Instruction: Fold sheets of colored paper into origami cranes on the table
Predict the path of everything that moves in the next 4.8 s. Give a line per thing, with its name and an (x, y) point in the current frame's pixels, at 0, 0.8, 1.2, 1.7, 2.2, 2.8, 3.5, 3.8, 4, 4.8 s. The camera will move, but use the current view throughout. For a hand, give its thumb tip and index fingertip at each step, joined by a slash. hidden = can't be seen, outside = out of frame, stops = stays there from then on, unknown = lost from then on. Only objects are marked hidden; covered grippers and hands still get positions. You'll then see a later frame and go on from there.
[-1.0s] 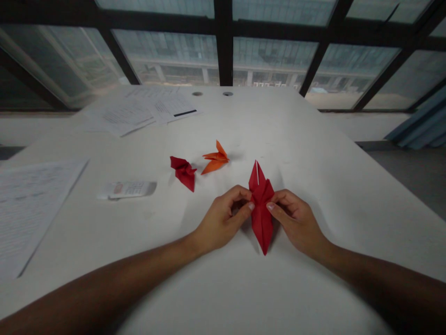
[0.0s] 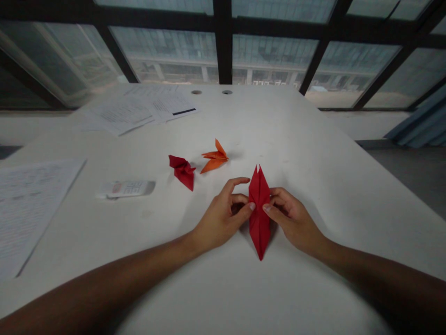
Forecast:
left hand: (255, 206)/(251, 184) (257, 206)/(255, 194) (263, 219)/(258, 190) (258, 210)/(252, 177) (258, 209)/(258, 206) (258, 209)/(252, 179) (260, 212)/(252, 179) (258, 214)/(252, 180) (255, 209)/(255, 182) (258, 208)/(261, 209)
right hand: (263, 206)/(261, 198) (263, 207)/(263, 209) (264, 207)/(261, 200) (268, 203)/(270, 178) (263, 212)/(264, 207) (265, 207)/(269, 189) (264, 206)/(262, 209) (264, 205)/(260, 214) stops

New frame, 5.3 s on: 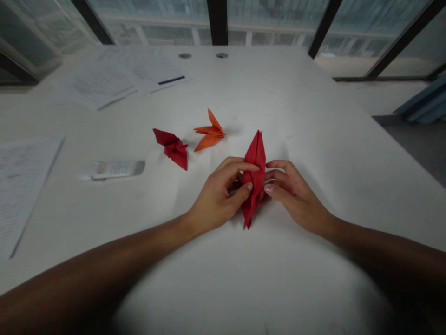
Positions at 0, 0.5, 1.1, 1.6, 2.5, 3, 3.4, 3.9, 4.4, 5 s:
red paper origami crane: (254, 179) (261, 182) (257, 167) (260, 164) (261, 179) (262, 176) (260, 179) (266, 181) (257, 177) (254, 177)
left hand: (250, 186)/(261, 173) (256, 190)/(257, 185) (249, 181)/(246, 178) (258, 187)/(248, 161) (260, 187)/(254, 186) (259, 188)/(252, 176) (261, 193)/(251, 166) (262, 191)/(252, 173) (260, 194)/(253, 177) (260, 195)/(253, 183)
right hand: (266, 187)/(269, 171) (253, 199)/(249, 196) (258, 193)/(263, 199) (266, 193)/(267, 182) (263, 185)/(264, 192) (266, 183)/(271, 171) (266, 187)/(270, 190) (269, 188)/(271, 157) (266, 187)/(261, 170) (263, 201)/(257, 194)

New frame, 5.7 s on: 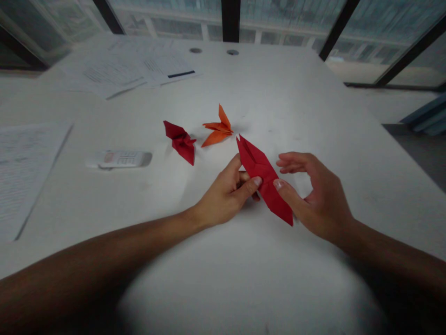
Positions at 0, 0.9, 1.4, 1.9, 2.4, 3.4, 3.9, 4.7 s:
red paper origami crane: (265, 180) (260, 191) (255, 191) (256, 191) (255, 191) (267, 182) stops
left hand: (266, 182)/(261, 167) (263, 196)/(269, 188) (266, 198)/(263, 177) (262, 195)/(260, 176) (266, 196)/(259, 177) (258, 187)/(264, 171) (264, 179)/(260, 179) (266, 183)/(259, 159)
right hand: (278, 184)/(277, 165) (277, 196)/(278, 204) (276, 199)/(273, 206) (273, 205)/(270, 210) (273, 206)/(274, 213) (279, 178)/(267, 169) (272, 182)/(270, 180) (272, 179)/(275, 167)

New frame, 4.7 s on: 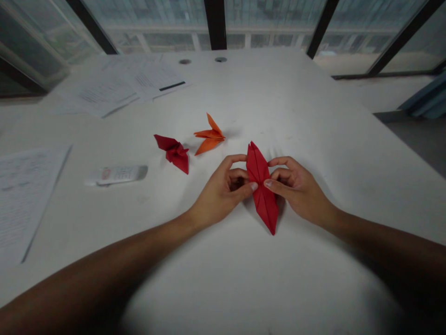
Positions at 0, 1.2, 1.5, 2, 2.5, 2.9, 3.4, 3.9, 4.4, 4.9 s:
red paper origami crane: (261, 187) (263, 189) (257, 184) (263, 171) (260, 165) (272, 178) (261, 175) (258, 174) (260, 176) (261, 171)
left hand: (259, 186)/(251, 162) (254, 193)/(259, 153) (255, 197)/(253, 150) (258, 196)/(264, 177) (252, 202)/(267, 184) (259, 201)/(264, 194) (257, 206)/(253, 179) (262, 200)/(255, 196) (262, 200)/(262, 198) (255, 187)/(251, 181)
right hand: (265, 181)/(268, 168) (268, 185)/(260, 177) (266, 194)/(255, 174) (271, 188)/(266, 186) (271, 185)/(274, 175) (271, 186)/(268, 180) (269, 181)/(267, 184) (267, 181)/(266, 180) (266, 184)/(272, 186) (267, 183)/(271, 180)

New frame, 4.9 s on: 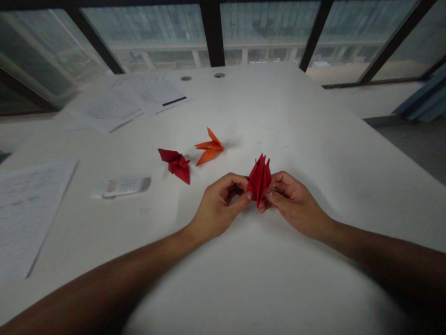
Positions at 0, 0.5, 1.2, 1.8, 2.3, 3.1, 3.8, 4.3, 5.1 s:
red paper origami crane: (259, 181) (262, 185) (256, 185) (256, 191) (259, 198) (261, 199) (260, 199) (260, 198) (259, 195)
left hand: (254, 196)/(250, 190) (255, 204)/(243, 204) (256, 197)/(248, 186) (254, 194)/(250, 191) (257, 197)/(253, 195) (256, 200)/(252, 198) (256, 200)/(251, 201) (256, 201)/(251, 201) (256, 196)/(250, 194)
right hand: (265, 192)/(269, 188) (257, 209)/(262, 196) (266, 197)/(269, 187) (266, 196)/(260, 194) (273, 190)/(268, 180) (271, 194)/(265, 195) (270, 199)/(270, 197) (271, 196)/(271, 199) (276, 194)/(273, 187)

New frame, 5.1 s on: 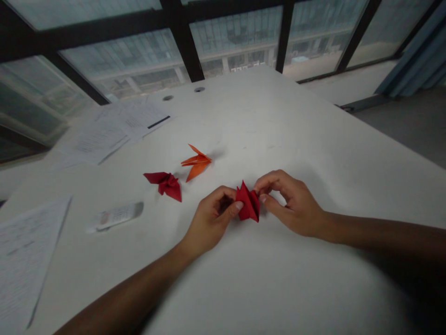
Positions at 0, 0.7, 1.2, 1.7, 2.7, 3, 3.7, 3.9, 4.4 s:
red paper origami crane: (247, 202) (247, 208) (247, 205) (252, 212) (248, 197) (237, 179) (235, 177) (236, 176) (229, 169)
left hand: (244, 204)/(240, 202) (244, 208)/(241, 207) (243, 208)/(240, 205) (246, 211)/(252, 213) (235, 200)/(233, 201) (216, 183)/(216, 187) (213, 182)/(210, 185) (213, 182)/(211, 185) (215, 183)/(208, 179)
right hand: (263, 198)/(258, 192) (258, 202)/(251, 197) (264, 194)/(259, 188) (255, 203)/(250, 191) (260, 188)/(266, 192) (265, 175)/(272, 179) (271, 169)/(279, 173) (270, 168)/(280, 174) (269, 168)/(273, 167)

